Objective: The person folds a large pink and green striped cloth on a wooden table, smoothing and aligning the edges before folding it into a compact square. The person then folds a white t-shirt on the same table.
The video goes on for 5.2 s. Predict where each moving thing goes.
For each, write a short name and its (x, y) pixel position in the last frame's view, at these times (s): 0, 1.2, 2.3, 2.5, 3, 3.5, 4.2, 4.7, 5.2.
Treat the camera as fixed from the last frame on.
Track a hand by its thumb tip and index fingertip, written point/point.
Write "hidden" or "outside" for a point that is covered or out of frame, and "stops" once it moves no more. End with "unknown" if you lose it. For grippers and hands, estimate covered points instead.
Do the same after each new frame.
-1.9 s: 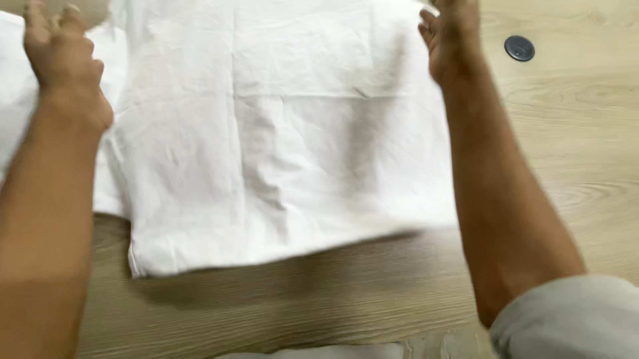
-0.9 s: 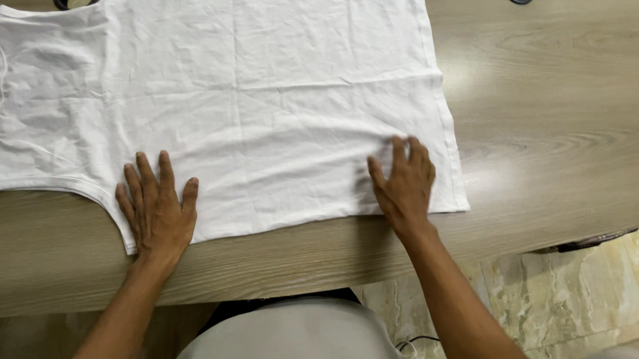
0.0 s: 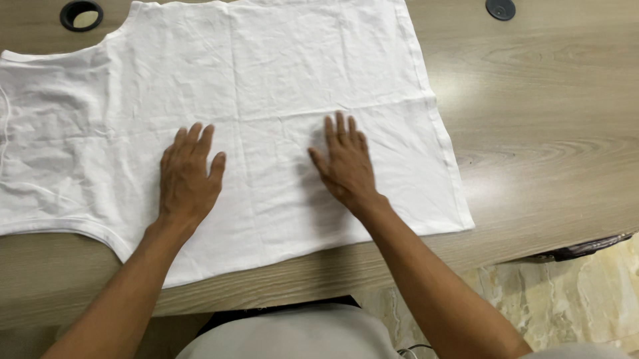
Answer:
white sleeveless t-shirt: (230, 125) (230, 125) (195, 134) (212, 143) (277, 172) (296, 177) (291, 195) (309, 174) (308, 171)
left hand: (222, 157)/(208, 130) (183, 113)/(157, 75) (101, 192)/(50, 183) (124, 178)/(81, 163) (158, 126)/(135, 95) (305, 250)/(277, 214) (232, 262)/(212, 227) (206, 265)/(165, 239) (204, 254)/(169, 252)
right hand: (315, 147)/(336, 116) (347, 23)/(367, 14) (350, 112)/(371, 83) (375, 126)/(399, 99) (412, 238)/(447, 218) (402, 145)/(419, 116) (399, 205)/(427, 174) (412, 214)/(439, 185) (455, 202)/(457, 199)

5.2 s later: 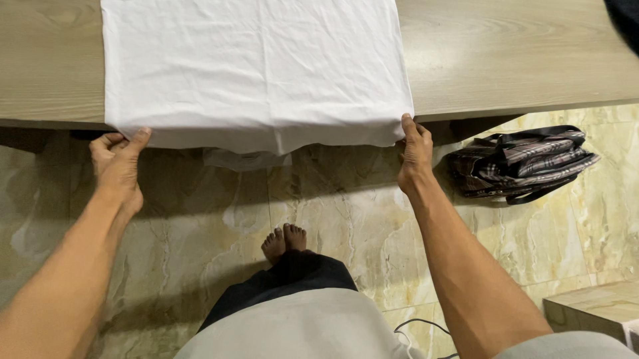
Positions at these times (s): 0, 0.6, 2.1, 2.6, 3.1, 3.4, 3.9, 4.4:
white sleeveless t-shirt: (260, 65) (265, 79) (343, 38) outside outside outside outside outside
left hand: (150, 136)/(118, 134) (161, 201)/(155, 201) (116, 114)/(117, 102) outside outside outside outside (108, 3)/(76, 1)
right hand: (405, 120)/(413, 127) (387, 193)/(384, 194) (537, 116)/(533, 110) outside outside outside outside (414, 18)/(423, 36)

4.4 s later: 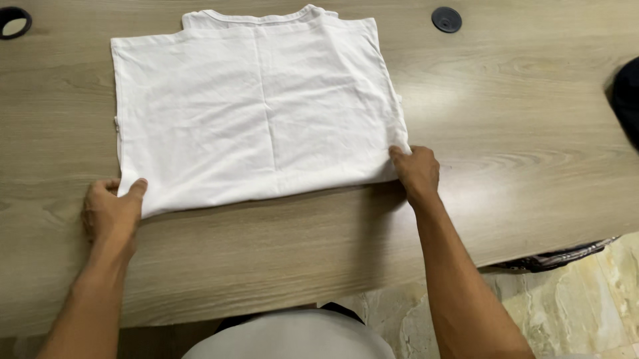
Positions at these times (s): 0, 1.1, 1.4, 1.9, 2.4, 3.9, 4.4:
white sleeveless t-shirt: (263, 115) (277, 174) (277, 174) (277, 174) (277, 174) (277, 174) (232, 253)
left hand: (144, 185)/(118, 184) (272, 214)/(259, 184) (225, 235)/(204, 199) (237, 218)/(223, 189) (132, 231)/(103, 216) (60, 206)/(36, 183) (145, 194)/(124, 170)
right hand: (393, 149)/(404, 155) (308, 196)/(319, 162) (341, 199)/(356, 165) (324, 199)/(341, 168) (406, 190)/(431, 170) (316, 140)/(329, 117) (341, 164)/(346, 147)

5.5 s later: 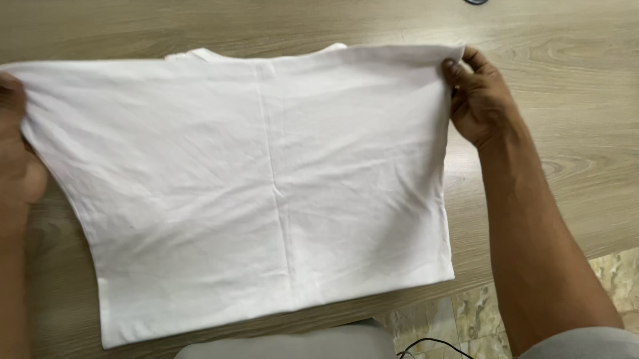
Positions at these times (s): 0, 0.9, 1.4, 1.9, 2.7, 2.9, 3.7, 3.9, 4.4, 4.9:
white sleeveless t-shirt: (270, 184) (254, 173) (258, 157) (259, 159) (393, 153) stops
left hand: (46, 85)/(55, 81) (51, 45)/(53, 47) (46, 28)/(31, 27) (63, 29)/(20, 4) (96, 90)/(53, 59) (216, 141)/(195, 107) (295, 162)/(281, 128) (256, 169)/(231, 136) (271, 183)/(250, 148) (205, 204)/(176, 177)
right hand: (449, 60)/(447, 55) (409, 45)/(410, 56) (420, 48)/(427, 46) (439, 36)/(449, 22) (399, 80)/(428, 58) (324, 138)/(340, 101) (399, 160)/(412, 126) (426, 156)/(440, 123) (394, 171)/(407, 135) (471, 188)/(491, 159)

